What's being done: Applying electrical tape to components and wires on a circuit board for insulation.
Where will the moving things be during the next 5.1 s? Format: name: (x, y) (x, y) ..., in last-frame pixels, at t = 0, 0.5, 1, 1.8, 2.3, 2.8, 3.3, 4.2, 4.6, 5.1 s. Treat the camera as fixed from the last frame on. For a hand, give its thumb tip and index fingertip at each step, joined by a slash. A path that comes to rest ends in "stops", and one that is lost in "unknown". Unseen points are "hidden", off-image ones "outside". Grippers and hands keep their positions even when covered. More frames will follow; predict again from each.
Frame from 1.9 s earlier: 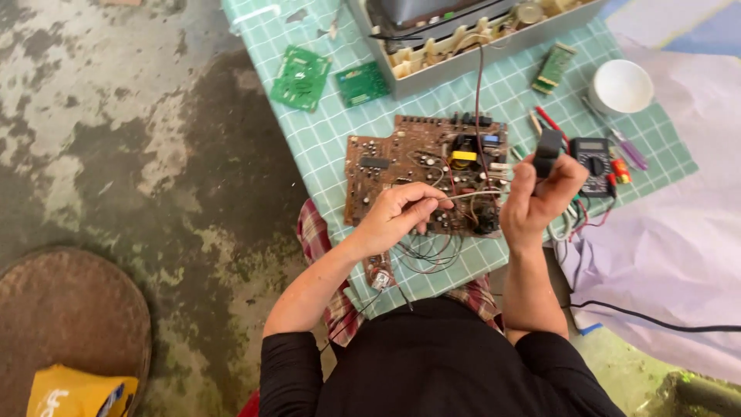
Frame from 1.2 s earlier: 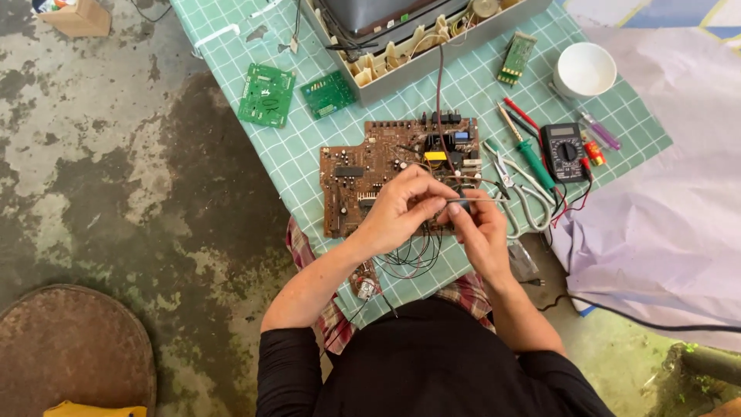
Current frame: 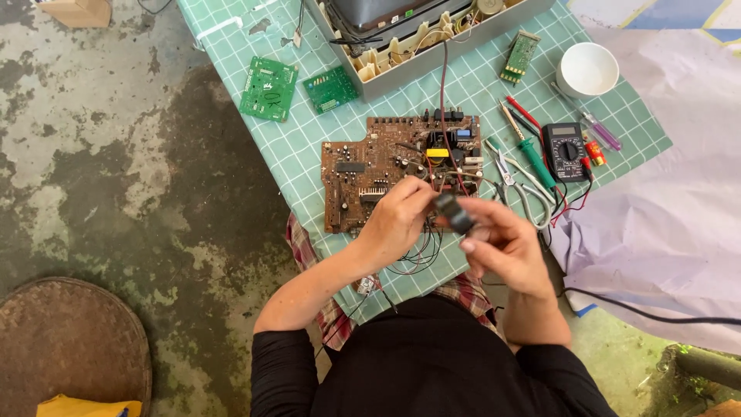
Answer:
black electrical tape roll: (454, 213) (458, 199) (459, 187) (449, 205) (440, 225) (439, 219) (436, 220) (454, 180) (445, 202) (446, 199)
beige-grey cable: (440, 185) (443, 207) (442, 209) (444, 215) (439, 215) (445, 202) (448, 201) (468, 206) (454, 189) (457, 200)
left hand: (430, 203)/(437, 205) (439, 222)/(440, 216) (450, 215)/(447, 210) (443, 212)/(446, 209) (437, 219)/(438, 213) (439, 204)/(440, 203) (437, 200)/(439, 204) (447, 205)/(467, 200) (429, 175)/(436, 177) (433, 190)/(441, 189)
right hand: (462, 243)/(458, 198) (453, 220)/(465, 170) (463, 198)/(462, 170) (454, 227)/(451, 177) (454, 216)/(446, 212) (450, 205)/(446, 204) (452, 204)/(441, 205) (458, 177)/(443, 183) (478, 192)/(468, 183) (456, 203)/(435, 203)

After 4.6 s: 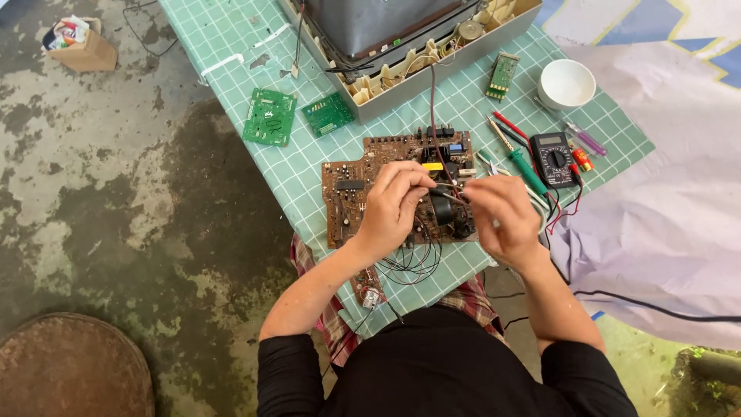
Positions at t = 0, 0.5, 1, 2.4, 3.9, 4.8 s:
black electrical tape roll: (441, 208) (442, 206) (464, 196) (434, 219) (442, 202) (474, 200)
beige-grey cable: (449, 196) (452, 207) (447, 203) (447, 212) (445, 196) (458, 221)
left hand: (425, 184)/(431, 186) (429, 199)/(437, 198) (443, 207)/(446, 207) (423, 194)/(432, 194) (428, 192)/(431, 192) (456, 225)/(457, 212)
right hand: (472, 198)/(461, 190) (452, 209)/(432, 210) (445, 192)/(446, 179) (443, 225)/(448, 211) (460, 214)/(446, 204) (467, 196)/(456, 207)

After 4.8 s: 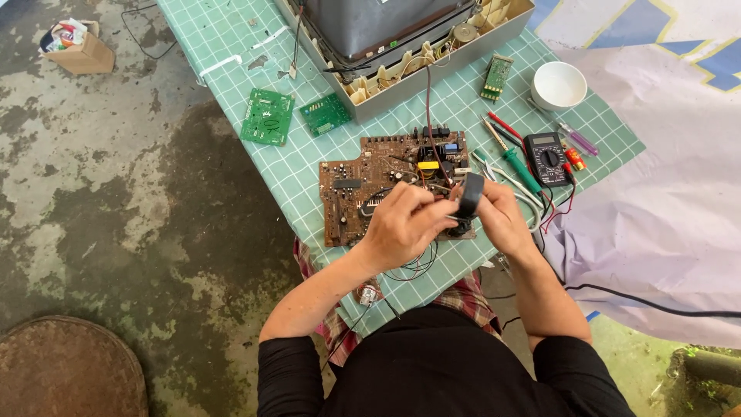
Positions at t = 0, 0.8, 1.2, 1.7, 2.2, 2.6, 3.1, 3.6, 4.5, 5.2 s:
black electrical tape roll: (469, 196) (434, 214) (456, 226) (459, 198) (432, 200) (458, 219) (460, 224) (448, 237) (436, 228) (435, 248)
beige-grey cable: (454, 215) (440, 206) (443, 205) (442, 199) (441, 192) (441, 194) (439, 191) (428, 205) (433, 214) (428, 221)
left hand: (452, 219)/(452, 206) (420, 196)/(424, 196) (436, 205)/(439, 206) (450, 223)/(452, 221) (427, 183)/(426, 187) (436, 192)/(437, 195) (431, 189)/(426, 192) (417, 192)/(418, 202) (435, 209)/(435, 212) (420, 221)/(416, 219)
right hand: (462, 192)/(451, 203) (460, 215)/(456, 205) (452, 214)/(452, 200) (454, 196)/(442, 216) (452, 201)/(435, 202) (452, 203)/(449, 191) (456, 211)/(453, 196) (456, 238)/(443, 230) (435, 232)/(455, 222) (436, 239)/(440, 224)

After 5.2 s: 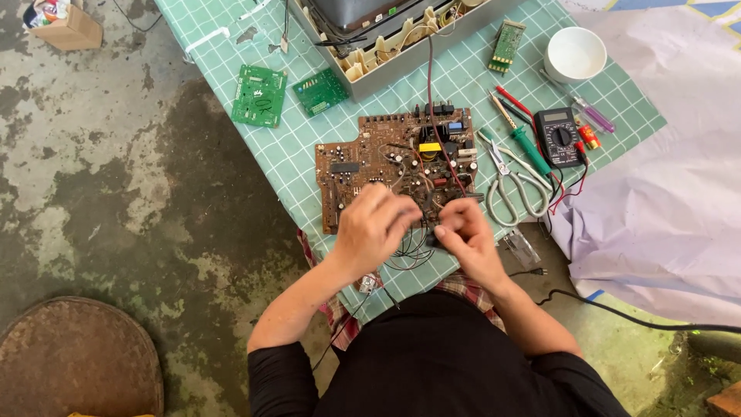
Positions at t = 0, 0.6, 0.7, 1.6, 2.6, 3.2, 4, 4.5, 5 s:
black electrical tape roll: (434, 237) hidden hidden hidden (413, 178) (426, 203) (414, 162) (414, 175) (428, 200)
beige-grey cable: (426, 212) (418, 199) (413, 202) (400, 200) (404, 216) stops
grey wire: (399, 176) (394, 168) (398, 170) (419, 131) (417, 180) (411, 170) (407, 193) (406, 181) (413, 182)
left hand: (417, 211)/(413, 209) (390, 181)/(377, 179) (398, 177)/(383, 182) (413, 169)/(421, 149) (408, 189)/(410, 158) (402, 174)/(410, 176) (408, 180)/(406, 179) (410, 173)/(415, 165) (410, 173)/(414, 171)
right hand: (435, 228)/(439, 212) (400, 251)/(394, 246) (393, 257)/(390, 253) (369, 271)/(367, 263) (416, 193)/(429, 165) (433, 220)/(443, 177) (424, 170)/(422, 152) (422, 188)/(417, 156) (424, 184)/(420, 176)

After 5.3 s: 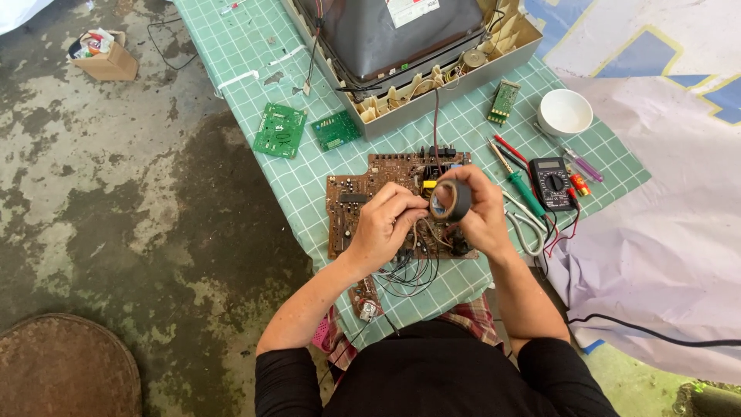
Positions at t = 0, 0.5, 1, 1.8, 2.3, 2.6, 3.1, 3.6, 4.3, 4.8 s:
black electrical tape roll: (449, 200) (440, 188) (421, 185) (433, 235) (458, 192) (454, 185) (430, 170) (424, 205) (442, 225) (445, 172)
grey wire: (427, 208) (427, 212) (428, 203) (427, 205) (427, 210) (431, 211) (423, 196) (427, 193) stops
left hand: (424, 207)/(428, 205) (427, 212)/(425, 212) (420, 206)/(425, 199) (418, 210)/(422, 213) (441, 212)/(436, 204) (438, 207)/(435, 210) (421, 194)/(422, 201) (424, 194)/(426, 193) (426, 209)/(431, 212) (427, 196)/(428, 203)
right hand: (437, 189)/(438, 182) (433, 181)/(433, 179) (434, 181)/(434, 202) (439, 220)/(425, 215) (444, 185)/(448, 175) (444, 179)/(445, 160) (425, 197)/(432, 182) (433, 204)/(428, 194) (438, 210)/(431, 201) (462, 174)/(469, 150)

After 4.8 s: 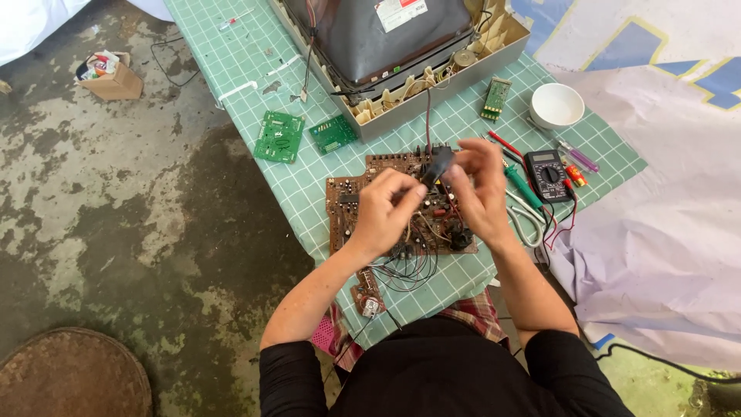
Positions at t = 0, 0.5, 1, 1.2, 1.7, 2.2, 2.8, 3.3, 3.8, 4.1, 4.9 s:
black electrical tape roll: (437, 166) (420, 177) (412, 199) (410, 199) (397, 187) (366, 204) (382, 200) (380, 196) (396, 208) (421, 212) (426, 222)
grey wire: (424, 191) (424, 194) (422, 195) (418, 195) (404, 189) (390, 189) (402, 185) (393, 178) (401, 185) (394, 185) (414, 197)
left hand: (421, 189)/(422, 197) (421, 185)/(422, 176) (411, 179)/(410, 183) (405, 174)/(406, 178) (397, 176)/(391, 179) (363, 183)/(360, 187) (373, 180)/(373, 183) (368, 181)/(373, 188) (388, 179)/(394, 179) (382, 171)/(390, 170) (405, 204)/(410, 206)
right hand: (453, 167)/(459, 143) (423, 199)/(426, 190) (431, 197)/(424, 190) (415, 216)/(416, 197) (409, 197)/(408, 190) (420, 190)/(416, 193) (427, 187)/(422, 192) (425, 184)/(425, 173) (399, 206)/(390, 203) (422, 203)/(416, 197) (433, 211)/(413, 210)

